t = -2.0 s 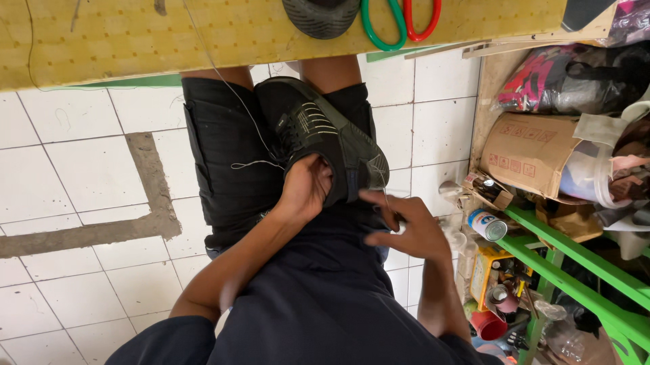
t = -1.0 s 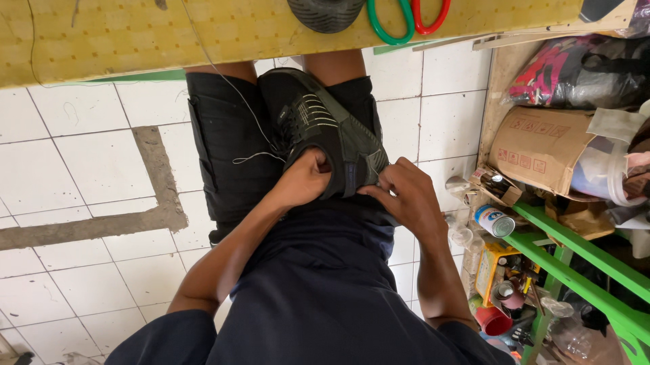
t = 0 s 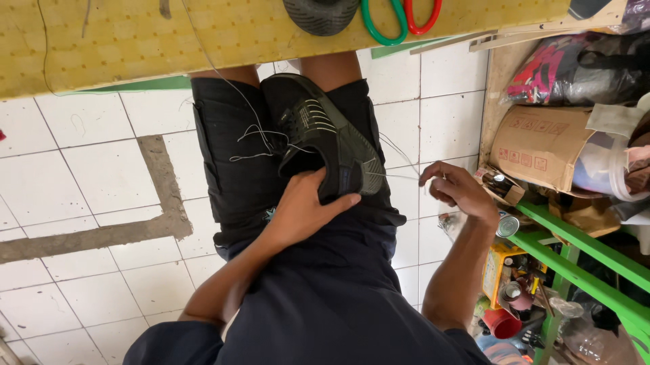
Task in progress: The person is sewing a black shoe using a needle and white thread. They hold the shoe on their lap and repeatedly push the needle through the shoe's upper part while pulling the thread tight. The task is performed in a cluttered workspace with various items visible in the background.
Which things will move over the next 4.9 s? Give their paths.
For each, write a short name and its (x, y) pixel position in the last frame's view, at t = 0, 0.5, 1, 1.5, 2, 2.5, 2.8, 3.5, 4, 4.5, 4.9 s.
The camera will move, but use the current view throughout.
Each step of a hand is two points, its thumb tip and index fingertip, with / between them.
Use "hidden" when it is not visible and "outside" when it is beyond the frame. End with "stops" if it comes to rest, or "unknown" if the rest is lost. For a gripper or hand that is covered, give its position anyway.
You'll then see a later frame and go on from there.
black shoe with white stripes: (325, 134) (329, 135) (327, 136) (321, 134) (317, 132) (329, 129) (330, 129) (329, 126) (333, 125) (338, 128) (338, 126)
sewing awl needle with dark handle: (441, 180) (394, 199) (389, 197) (382, 189) (369, 187) (392, 169) hidden hidden hidden hidden (422, 192)
white thread: (264, 140) (266, 140) (266, 140) (266, 140) (266, 140) (266, 140) (272, 124) (276, 133) (282, 138) (286, 137) (289, 132)
left hand: (359, 201)/(345, 184) (353, 188)/(349, 197) (350, 186)/(349, 193) (347, 188)/(350, 187) (342, 186)/(349, 182) (357, 195)/(364, 169) (346, 168)/(356, 163) (349, 166)/(355, 173) (357, 168)/(367, 169) (364, 168)/(370, 166) (352, 164)/(351, 175)
right hand: (435, 182)/(422, 184) (382, 194)/(378, 185) (378, 191)/(372, 185) (370, 188)/(371, 192) (368, 185)/(368, 190) (392, 172)/(394, 173) (399, 176)/(400, 178) (402, 164)/(399, 171) (403, 166)/(400, 169) (418, 163)/(403, 160) (433, 167)/(425, 175)

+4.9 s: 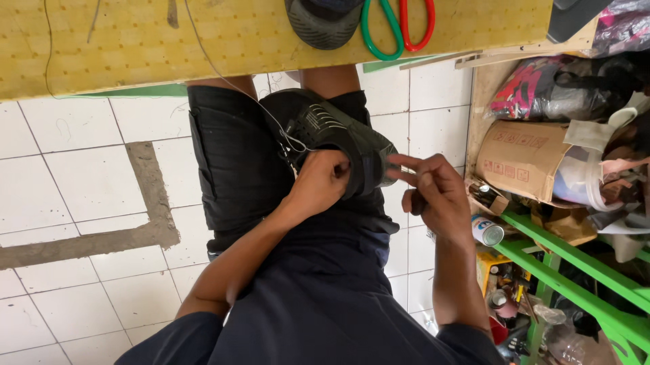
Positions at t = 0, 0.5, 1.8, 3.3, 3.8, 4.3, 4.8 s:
sewing awl needle with dark handle: (416, 200) (414, 194) (403, 150) (396, 187) (395, 184) (393, 180) (415, 199)
white thread: (288, 142) (287, 142) (284, 143) (277, 152) stops
left hand: (349, 173)/(347, 184) (344, 170)/(339, 185) (346, 176)/(341, 188) (289, 182)/(282, 198) (365, 175)/(367, 177) (357, 166)/(362, 180) (354, 175)/(354, 185)
right hand: (426, 176)/(419, 184) (418, 170)/(415, 180) (406, 162)/(398, 161) (365, 187)/(383, 195) (367, 190)/(385, 175) (370, 185)/(383, 172) (392, 194)/(395, 182)

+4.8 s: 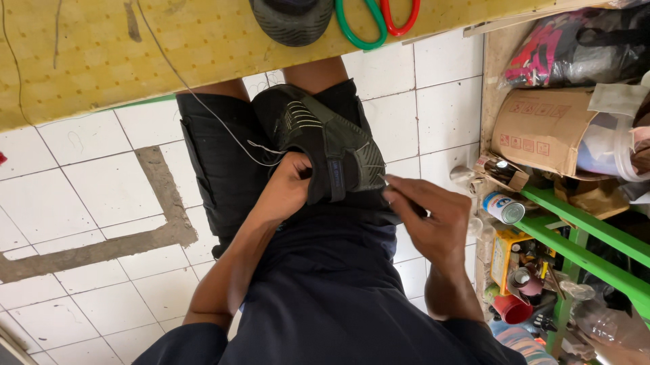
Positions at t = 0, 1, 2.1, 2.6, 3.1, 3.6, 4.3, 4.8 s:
sewing awl needle with dark handle: (408, 201) (382, 173) (367, 177) hidden hidden hidden (419, 180) (422, 177)
white thread: (264, 156) (267, 156) (272, 160) (255, 174) (269, 157) stops
left hand: (343, 177)/(344, 188) (348, 175)/(353, 183) (339, 174)/(343, 189) (317, 165)/(322, 167) (342, 173)/(352, 182) (345, 175)/(348, 187) (345, 164)/(333, 187) (338, 156)/(339, 175)
right hand: (385, 196)/(386, 184) (377, 183)/(378, 184) (367, 177)/(366, 183) (391, 188)/(378, 178) (385, 181)/(380, 176) (401, 181)/(389, 172) (402, 172)/(397, 181) (405, 179)/(401, 174)

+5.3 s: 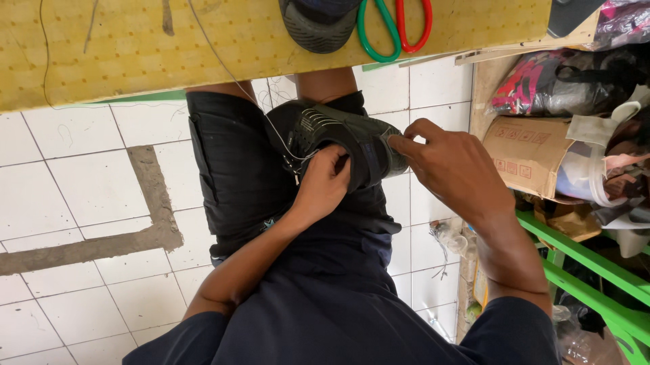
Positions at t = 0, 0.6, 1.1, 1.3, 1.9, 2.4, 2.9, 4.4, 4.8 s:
sewing awl needle with dark handle: (404, 148) (471, 141) (459, 161) (408, 166) (400, 171) (394, 174) (393, 173) (387, 175) (384, 173)
white thread: (290, 154) (291, 153) (282, 154) (279, 157) (258, 151) (261, 156) (265, 162) (277, 173) (277, 173)
left hand: (353, 157)/(357, 175) (353, 148)/(357, 171) (342, 149)/(350, 169) (335, 150)/(342, 174) (306, 158)/(309, 182) (356, 165)/(353, 179) (343, 167)/(337, 185) (360, 182)/(358, 181) (356, 184)/(355, 186)
right hand: (413, 155)/(395, 149) (462, 138)/(463, 138) (457, 158)/(461, 126) (365, 185)/(396, 126) (369, 174)/(379, 189) (372, 178)/(390, 171) (375, 180)/(389, 170) (384, 180)/(384, 183) (381, 175)/(387, 181)

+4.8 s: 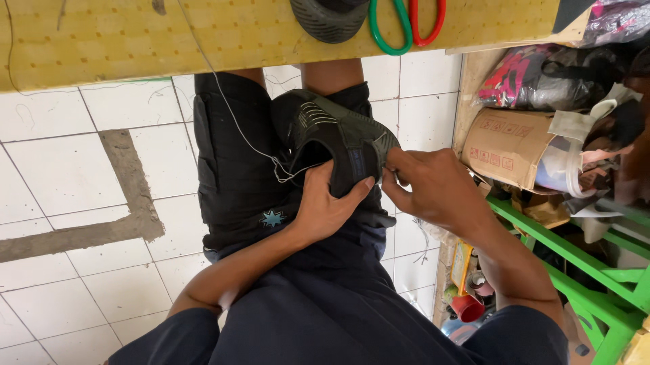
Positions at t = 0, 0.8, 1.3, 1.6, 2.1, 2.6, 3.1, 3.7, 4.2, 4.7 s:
black shoe with white stripes: (335, 136) (343, 134) (336, 128) (337, 129) (336, 130) (340, 132) (351, 131) (350, 127) (349, 123) (344, 122)
sewing awl needle with dark handle: (394, 172) hidden hidden hidden hidden hidden hidden (425, 183) (424, 142) (413, 132)
white thread: (278, 168) (284, 158) (280, 161) (287, 163) (285, 164) (289, 165) (294, 159) (284, 160) (282, 158) (281, 155)
left hand: (362, 182)/(361, 184) (347, 176)/(357, 176) (358, 155)/(365, 160) (366, 155)/(380, 162) (371, 154)/(381, 162) (369, 153)/(372, 163) (374, 150)/(372, 147) (367, 138)/(374, 144) (343, 135)/(354, 155) (339, 133)/(335, 138)
right hand: (390, 174)/(397, 180) (404, 175)/(410, 178) (403, 170)/(401, 171) (406, 170)/(403, 171) (401, 168)/(398, 172) (410, 174)/(410, 176) (469, 155)/(449, 159) (415, 155)/(410, 165) (419, 139)/(416, 132) (403, 130)/(400, 128)

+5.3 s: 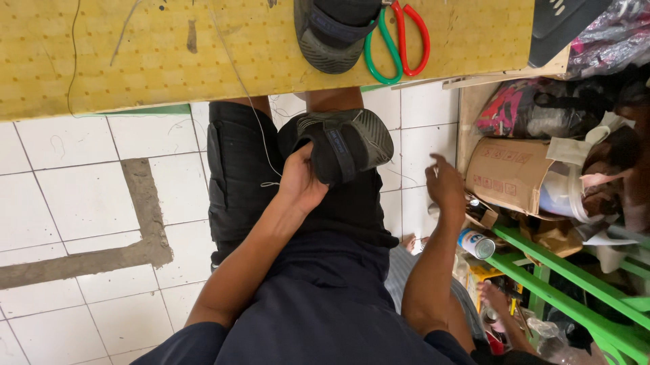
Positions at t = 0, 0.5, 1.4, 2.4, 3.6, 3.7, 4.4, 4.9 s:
sewing awl needle with dark handle: (404, 178) (402, 204) hidden (405, 187) (380, 163) (382, 165) (367, 165) hidden
white thread: (276, 176) (277, 181) (275, 167) (272, 182) (276, 187) (275, 188) (285, 188) (285, 159)
left hand: (324, 148)/(326, 148) (322, 151)/(332, 145) (348, 157)/(353, 164) (334, 163)/(337, 177) (342, 167)/(340, 182) (343, 168)/(340, 182) (353, 168)/(348, 185) (338, 154)/(342, 160)
right hand: (431, 174)/(433, 162) (366, 222)/(367, 195) (357, 172)/(387, 183) (387, 179)/(388, 168) (379, 171)/(388, 178) (377, 173)/(389, 180) (372, 172)/(374, 174) (402, 176)/(401, 173)

